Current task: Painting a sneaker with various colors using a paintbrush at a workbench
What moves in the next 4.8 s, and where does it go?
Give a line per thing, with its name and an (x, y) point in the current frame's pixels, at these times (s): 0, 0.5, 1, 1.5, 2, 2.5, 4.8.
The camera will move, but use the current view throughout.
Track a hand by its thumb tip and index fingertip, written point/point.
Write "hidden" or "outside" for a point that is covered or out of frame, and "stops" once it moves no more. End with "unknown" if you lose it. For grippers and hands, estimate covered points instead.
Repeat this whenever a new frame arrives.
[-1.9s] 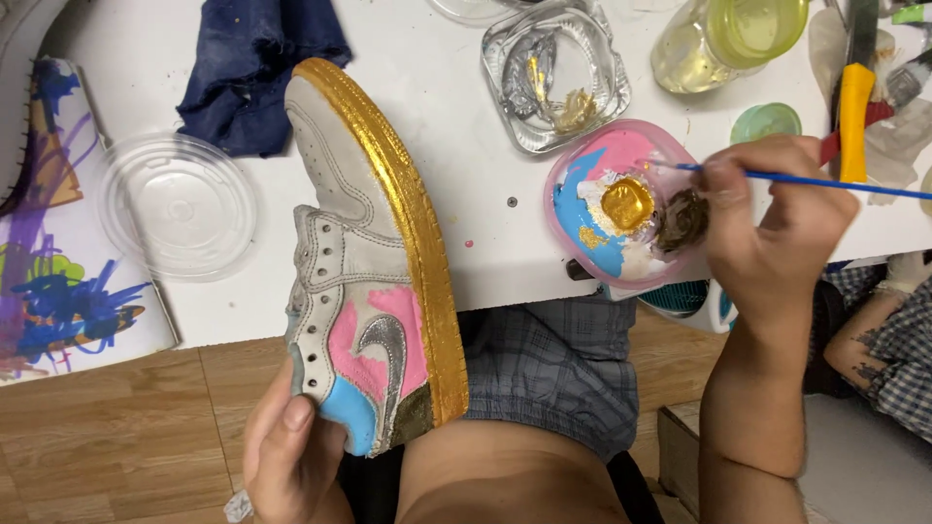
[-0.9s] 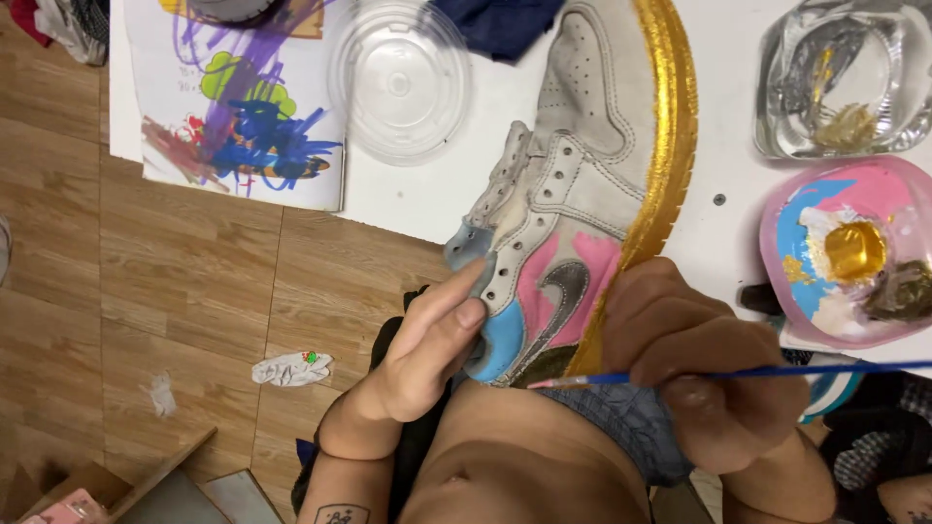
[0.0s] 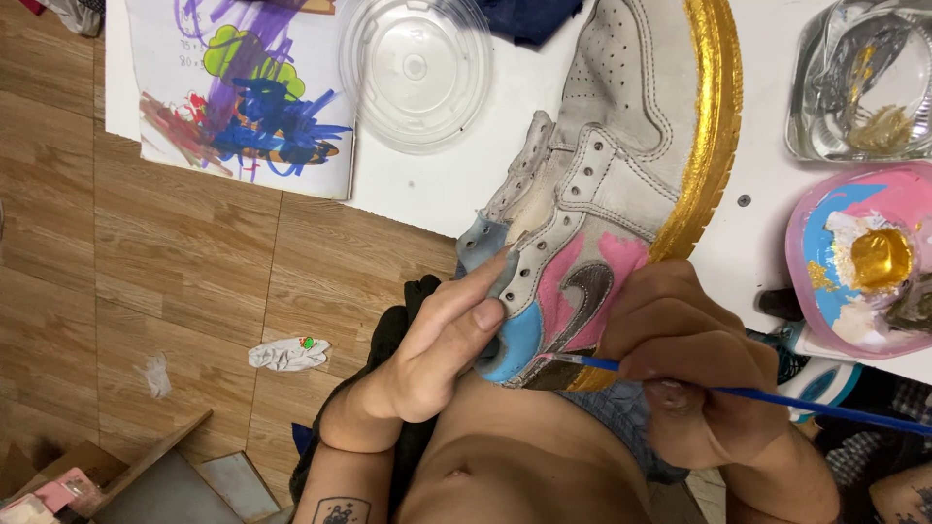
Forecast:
white sneaker with gold sole and pink and blue panels: (612, 201) (610, 201) (611, 200) (610, 200) (609, 200) (592, 199) (600, 198)
thin blue paintbrush: (746, 393) (742, 395) (741, 403) (741, 408) (752, 403) outside outside
right hand: (662, 386)/(628, 369) (664, 390)/(634, 373) (653, 394)/(628, 378) (648, 388)/(626, 374) (668, 388)/(638, 378) outside outside

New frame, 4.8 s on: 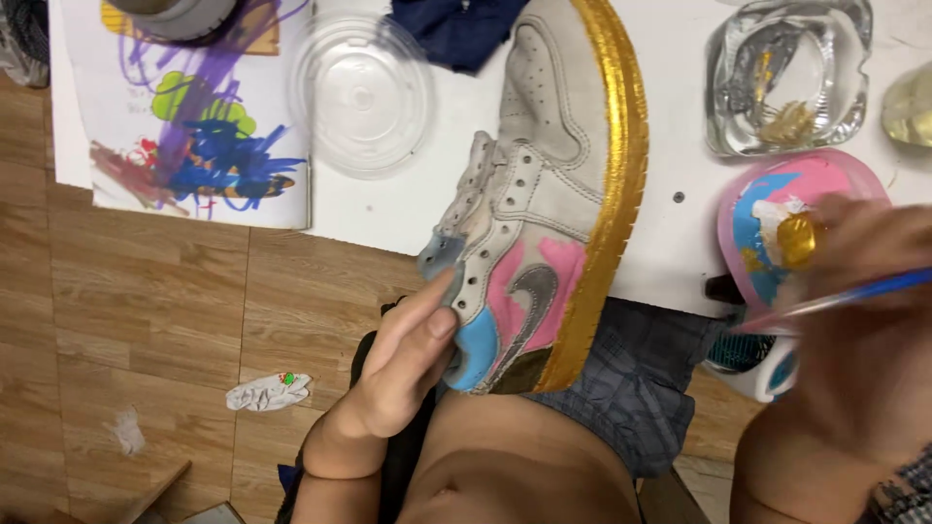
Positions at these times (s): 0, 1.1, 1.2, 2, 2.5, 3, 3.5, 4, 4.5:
thin blue paintbrush: (859, 293) (677, 310) (678, 307) (679, 306) (679, 308) (679, 316) (680, 321) (679, 326) (674, 336)
right hand: (908, 238)/(856, 280) (581, 302)/(591, 315) (589, 302)/(593, 310) (601, 294)/(613, 303) (608, 298)/(613, 305) (599, 307)/(604, 317) (590, 311)/(586, 329) (602, 325)/(591, 328) (582, 333)/(570, 345)

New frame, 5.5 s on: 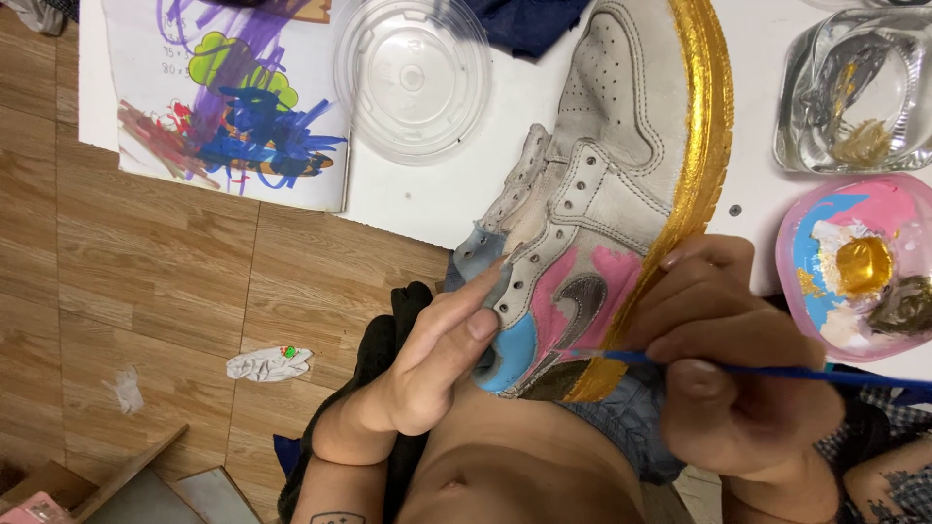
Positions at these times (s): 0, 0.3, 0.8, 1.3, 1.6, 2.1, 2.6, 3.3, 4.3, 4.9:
thin blue paintbrush: (765, 371) (760, 375) (756, 377) (756, 382) (754, 381) (753, 379) (752, 395) (749, 428) (756, 412) (740, 445)
right hand: (682, 353)/(659, 352) (676, 347)/(654, 348) (666, 352)/(643, 357) (658, 360)/(645, 359) (657, 365)/(635, 356) (655, 363)/(642, 357) (681, 393)/(659, 364) (692, 423)/(644, 388) (677, 395)/(650, 362) (701, 450)/(649, 390)

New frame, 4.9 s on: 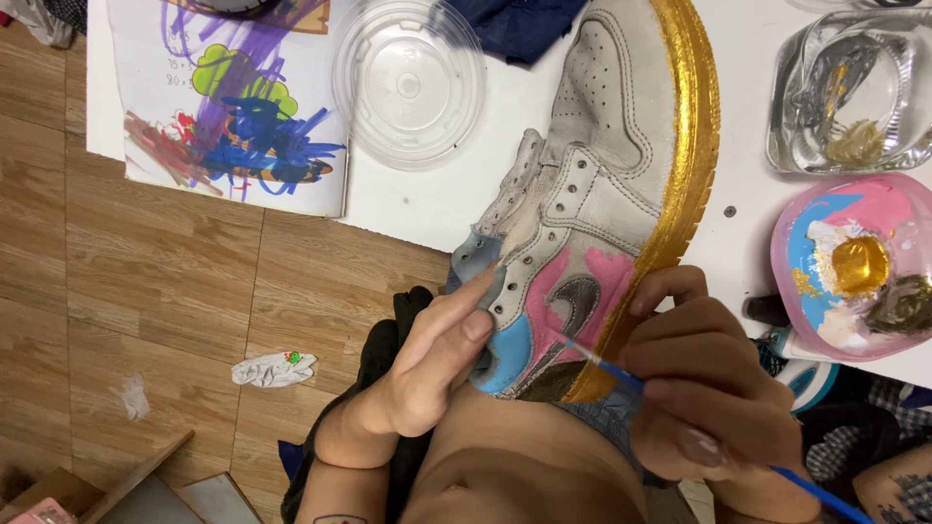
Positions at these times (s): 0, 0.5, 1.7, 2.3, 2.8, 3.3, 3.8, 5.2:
thin blue paintbrush: (728, 442) (685, 457) (709, 446) (690, 458) (670, 463) (673, 456) (651, 461) (678, 455)
right hand: (688, 447)/(641, 390) (652, 451)/(624, 401) (671, 449)/(629, 404) (624, 434)/(612, 410) (623, 451)/(615, 431) (641, 454)/(622, 417) (599, 448)/(604, 423) (627, 432)/(617, 416)

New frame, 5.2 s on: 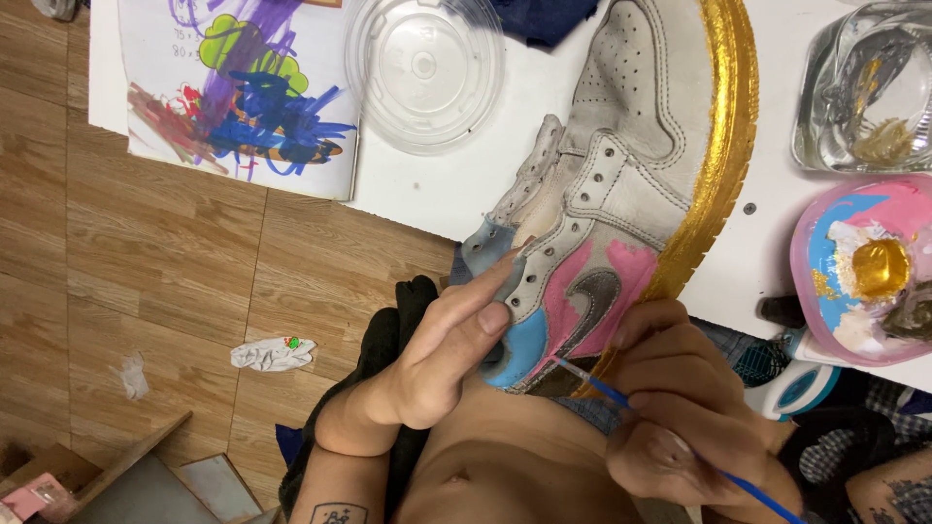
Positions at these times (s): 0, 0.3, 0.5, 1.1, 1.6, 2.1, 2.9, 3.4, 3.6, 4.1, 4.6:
white sneaker with gold sole and pink and blue panels: (620, 204) (620, 204) (621, 205) (621, 206) (621, 204) (620, 205) (617, 207) (616, 208) (607, 203) (592, 210) (603, 210)
thin blue paintbrush: (699, 457) (714, 461) (700, 456) (709, 456) (704, 437) (712, 424) (702, 465) (741, 467) (823, 444) outside outside
left hand: (498, 313)/(532, 252) (499, 311)/(535, 247) (499, 311)/(533, 251) (499, 313)/(532, 250) (500, 313)/(532, 250) (496, 314)/(527, 254) (495, 313)/(530, 254) (496, 312)/(533, 253) (491, 307)/(531, 263) (475, 307)/(504, 247) (481, 311)/(525, 242)
right hand: (648, 433)/(632, 415) (667, 431)/(637, 430) (637, 423)/(631, 414) (645, 436)/(630, 414) (660, 417)/(651, 392) (728, 463)/(702, 404) (656, 441)/(636, 422) (704, 435)/(644, 446) (856, 477)/(730, 439) outside outside

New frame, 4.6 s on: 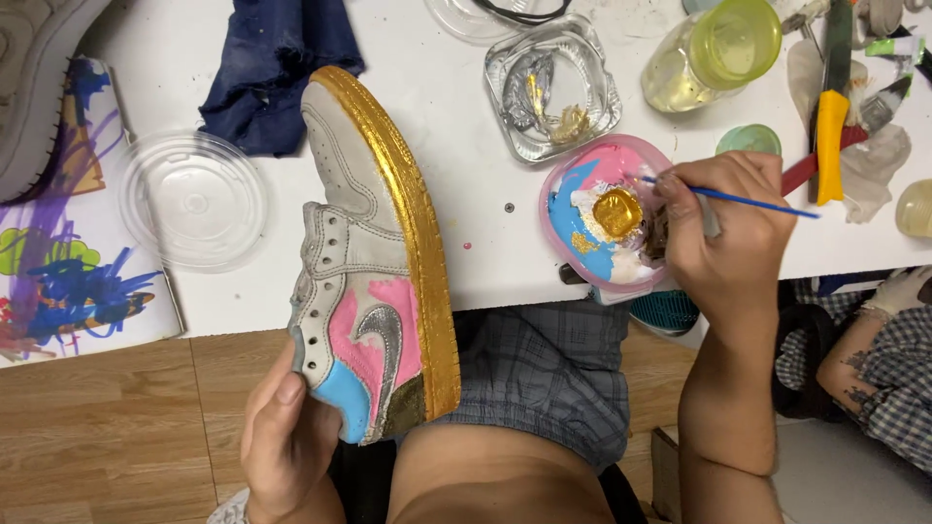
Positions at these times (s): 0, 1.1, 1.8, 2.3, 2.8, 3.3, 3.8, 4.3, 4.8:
thin blue paintbrush: (728, 196) (555, 308) (488, 391) (472, 407) (491, 403) (455, 300) (446, 324) (457, 326) (465, 328)
left hand: (289, 384)/(329, 308) (321, 379)/(351, 327) (296, 377)/(341, 308) (301, 378)/(339, 309) (301, 379)/(340, 308) (311, 377)/(341, 311) stops
right hand: (674, 171)/(668, 190) (560, 298)/(534, 312) (465, 410)/(456, 373) (457, 422)/(448, 391) (469, 411)/(460, 382) (405, 317)/(415, 316) (398, 338)/(411, 321) (408, 335)/(424, 324) (420, 336)/(435, 329)

